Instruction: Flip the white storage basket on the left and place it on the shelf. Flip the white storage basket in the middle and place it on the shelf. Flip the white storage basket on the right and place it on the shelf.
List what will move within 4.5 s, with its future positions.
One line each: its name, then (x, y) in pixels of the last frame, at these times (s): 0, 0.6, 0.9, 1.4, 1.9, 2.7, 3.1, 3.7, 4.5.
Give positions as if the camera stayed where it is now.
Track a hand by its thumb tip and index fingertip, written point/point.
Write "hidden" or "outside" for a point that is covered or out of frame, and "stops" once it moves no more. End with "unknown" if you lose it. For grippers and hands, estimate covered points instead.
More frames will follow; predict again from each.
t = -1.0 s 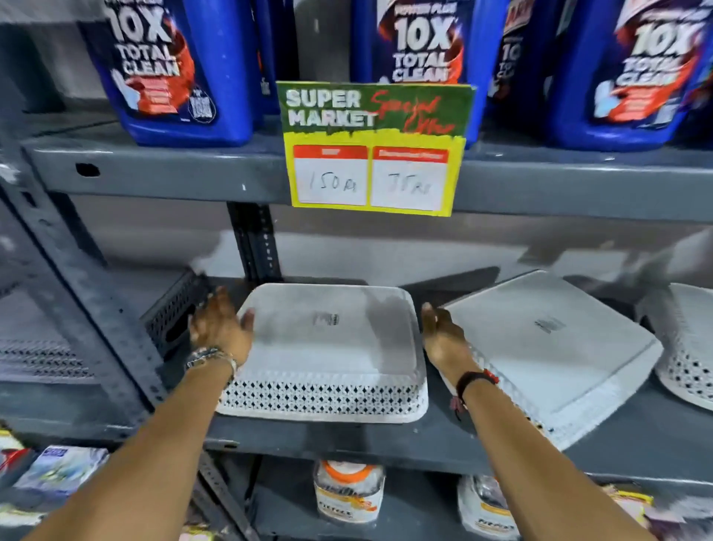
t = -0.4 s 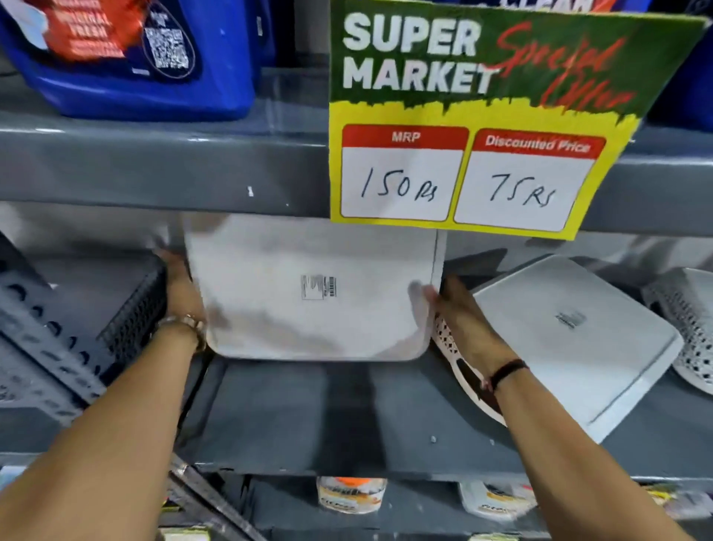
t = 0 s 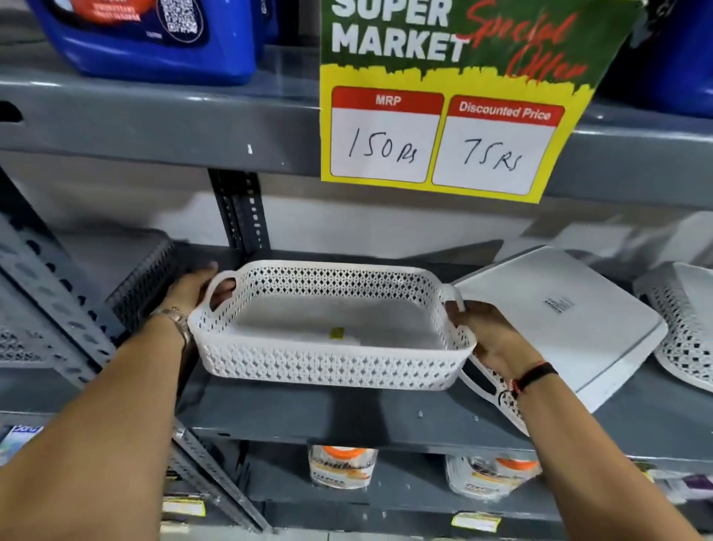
white perforated storage basket: (332, 329) (330, 344) (472, 331) stops
white perforated storage basket: (555, 326) (555, 326) (555, 326) (556, 335) (612, 331) (546, 358) (515, 355) stops
white perforated storage basket: (684, 321) (684, 321) (684, 321) (684, 321) (684, 321) (684, 321) (684, 321) outside outside
left hand: (219, 274)/(239, 284) (226, 290)/(216, 281) (419, 269)/(425, 284) (483, 318)/(489, 347) (491, 274)/(505, 295) (486, 302)/(460, 302) (669, 274)/(640, 280) (705, 261)/(675, 290) (704, 343)/(712, 355)
right hand: (446, 320)/(435, 317) (453, 318)/(454, 314) (594, 266)/(593, 279) (616, 270)/(610, 286) outside (673, 341)/(665, 320) outside outside outside

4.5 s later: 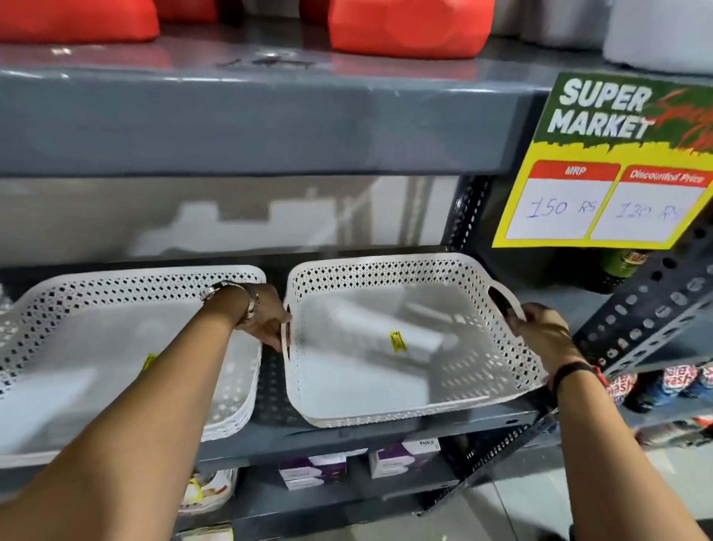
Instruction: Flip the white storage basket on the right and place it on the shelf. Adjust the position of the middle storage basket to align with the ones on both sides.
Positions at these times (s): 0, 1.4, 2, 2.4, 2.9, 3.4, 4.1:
white perforated storage basket: (128, 363) (165, 359) (169, 359) (174, 355) (182, 331) (176, 345) (172, 362)
white perforated storage basket: (403, 338) (380, 333) stops
left hand: (290, 318)/(282, 331) outside outside outside/(8, 297) (12, 314)/(27, 287) (2, 331)/(14, 295) outside
right hand: (507, 312)/(514, 327) (265, 333)/(269, 293) (259, 315)/(267, 293) (275, 317)/(272, 282) (275, 294)/(278, 269) (275, 311)/(273, 277) (275, 324)/(274, 291)

